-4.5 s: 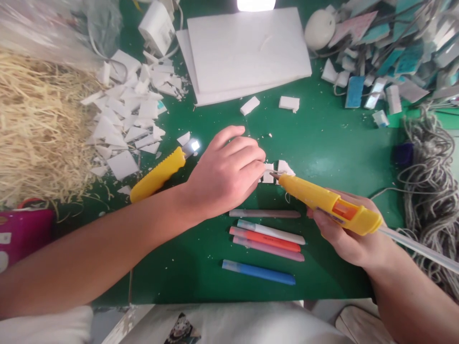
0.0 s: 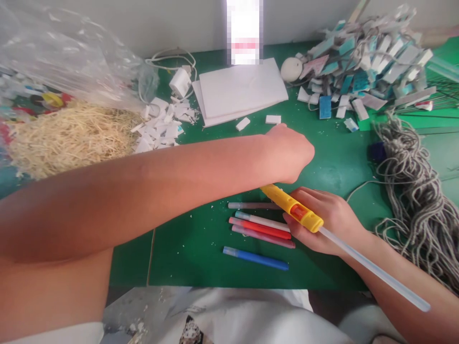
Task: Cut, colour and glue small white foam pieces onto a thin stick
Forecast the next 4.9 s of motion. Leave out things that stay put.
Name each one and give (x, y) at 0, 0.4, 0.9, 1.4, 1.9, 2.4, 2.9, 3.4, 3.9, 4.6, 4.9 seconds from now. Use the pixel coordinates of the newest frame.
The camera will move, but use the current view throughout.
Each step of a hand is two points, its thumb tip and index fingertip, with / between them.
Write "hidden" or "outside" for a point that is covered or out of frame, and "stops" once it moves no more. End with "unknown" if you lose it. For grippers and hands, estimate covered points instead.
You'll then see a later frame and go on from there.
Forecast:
yellow hot glue gun: (292, 207) (293, 205) (294, 203) (297, 201) stops
thin stick with white foam pieces: hidden (240, 172) (240, 172) (242, 171) (242, 172) (242, 172) (246, 171) (247, 171) (252, 172) stops
right hand: (288, 211)/(295, 219) (288, 209)/(293, 216) (287, 207)/(294, 214) (286, 207)/(291, 214) (287, 207)/(290, 212) (288, 206)/(288, 211) (287, 206)/(289, 211) (288, 207)/(291, 211) stops

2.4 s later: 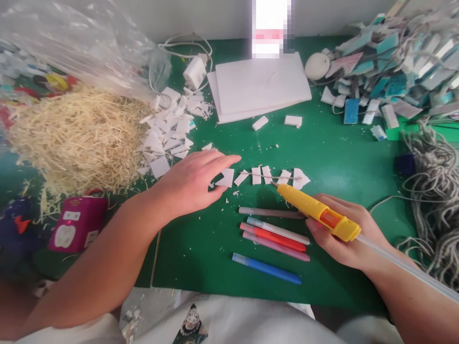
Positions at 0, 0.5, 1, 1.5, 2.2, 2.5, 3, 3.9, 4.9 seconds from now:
thin stick with white foam pieces: (257, 176) (261, 175) (263, 175) (267, 176) (269, 178) stops
left hand: (221, 179)/(237, 159) (234, 179)/(244, 162) (242, 178)/(260, 161) (259, 182)/(280, 157) (256, 179)/(279, 160) (257, 184)/(275, 160) (267, 185)/(293, 165) (259, 189)/(276, 154) (240, 180)/(245, 166)
right hand: (308, 218)/(307, 223) (307, 218)/(307, 223) (307, 218)/(311, 223) (310, 217)/(314, 226) (312, 215)/(318, 225) (312, 216)/(315, 224) (313, 216)/(321, 226) (313, 217)/(319, 226) (310, 217)/(315, 224)

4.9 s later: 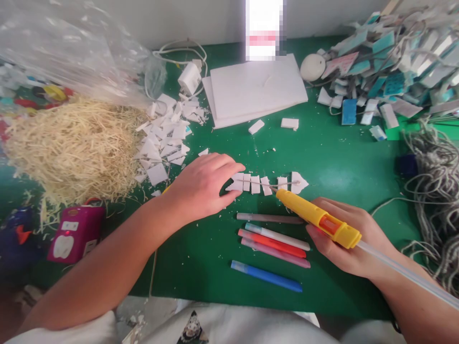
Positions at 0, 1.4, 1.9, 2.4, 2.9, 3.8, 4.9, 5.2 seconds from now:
thin stick with white foam pieces: (265, 184) (267, 188) (267, 184) (267, 185) (268, 185) (269, 186) (269, 188) (283, 183)
left hand: (237, 186)/(242, 172) (267, 189)/(278, 171) (247, 186)/(267, 168) (245, 186)/(261, 169) (258, 187)/(278, 170) (262, 179)/(280, 174) (266, 180)/(280, 173) (266, 182)/(282, 176)

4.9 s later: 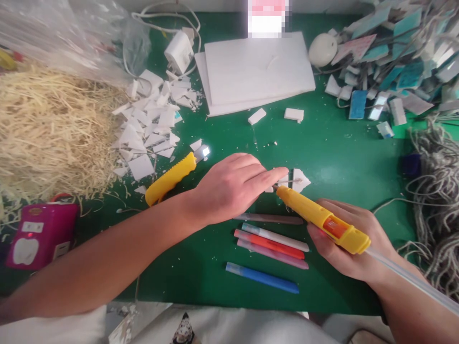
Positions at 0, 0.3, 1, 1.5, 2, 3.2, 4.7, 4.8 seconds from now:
yellow hot glue gun: (323, 219) (325, 220) (330, 222) (331, 222) (327, 218) (325, 219) (357, 224) (359, 224)
thin stick with white foam pieces: (272, 187) (288, 182) (297, 182) (298, 183) (297, 183) (270, 187) (264, 185) (264, 185)
left hand: (268, 178)/(285, 172) (268, 181)/(287, 175) (265, 179)/(296, 170) (266, 180)/(298, 168) (265, 180)/(299, 169) (266, 185)/(286, 166) (254, 205)/(259, 187) (266, 228)/(262, 209)
right hand: (309, 222)/(323, 237) (310, 223)/(326, 238) (316, 225)/(321, 237) (315, 226)/(324, 238) (309, 223)/(312, 231) (308, 226)/(309, 230) unknown

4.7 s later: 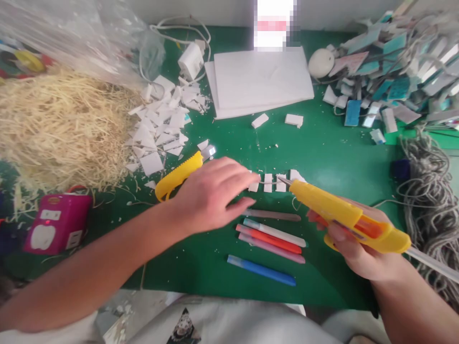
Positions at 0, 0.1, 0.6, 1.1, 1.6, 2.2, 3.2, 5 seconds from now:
yellow hot glue gun: (345, 215) (347, 215) (338, 213) (307, 211) (308, 211) (305, 214) (305, 214) hidden
thin stick with white foam pieces: (266, 183) (266, 183) (266, 183) (259, 182) (259, 182) (259, 180) stops
pale blue marker pen: (275, 232) (275, 232) (295, 250) (268, 250) stops
red marker pen: (270, 239) (270, 239) (288, 258) (265, 258) stops
pink marker pen: (273, 248) (273, 248) (288, 267) (261, 263) stops
dark blue marker pen: (262, 270) (262, 270) (282, 273) (259, 268) stops
left hand: (255, 200)/(260, 184) (266, 220)/(262, 204) (271, 269)/(287, 242) (240, 185)/(245, 167) (245, 184)/(250, 167) (252, 186)/(253, 169) (248, 173)/(248, 180) (248, 176)/(248, 182)

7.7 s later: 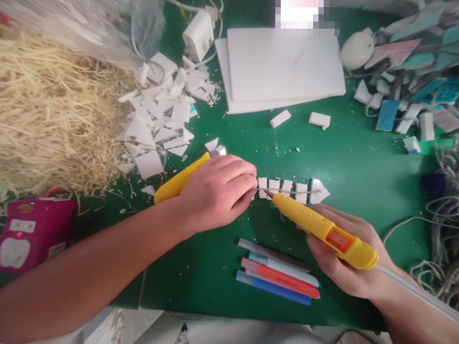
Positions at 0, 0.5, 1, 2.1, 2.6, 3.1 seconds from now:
left hand: (251, 185)/(252, 191) (253, 184)/(254, 189) (253, 185)/(255, 191) (251, 187)/(252, 195) (252, 189)/(258, 191) (257, 190)/(278, 174)

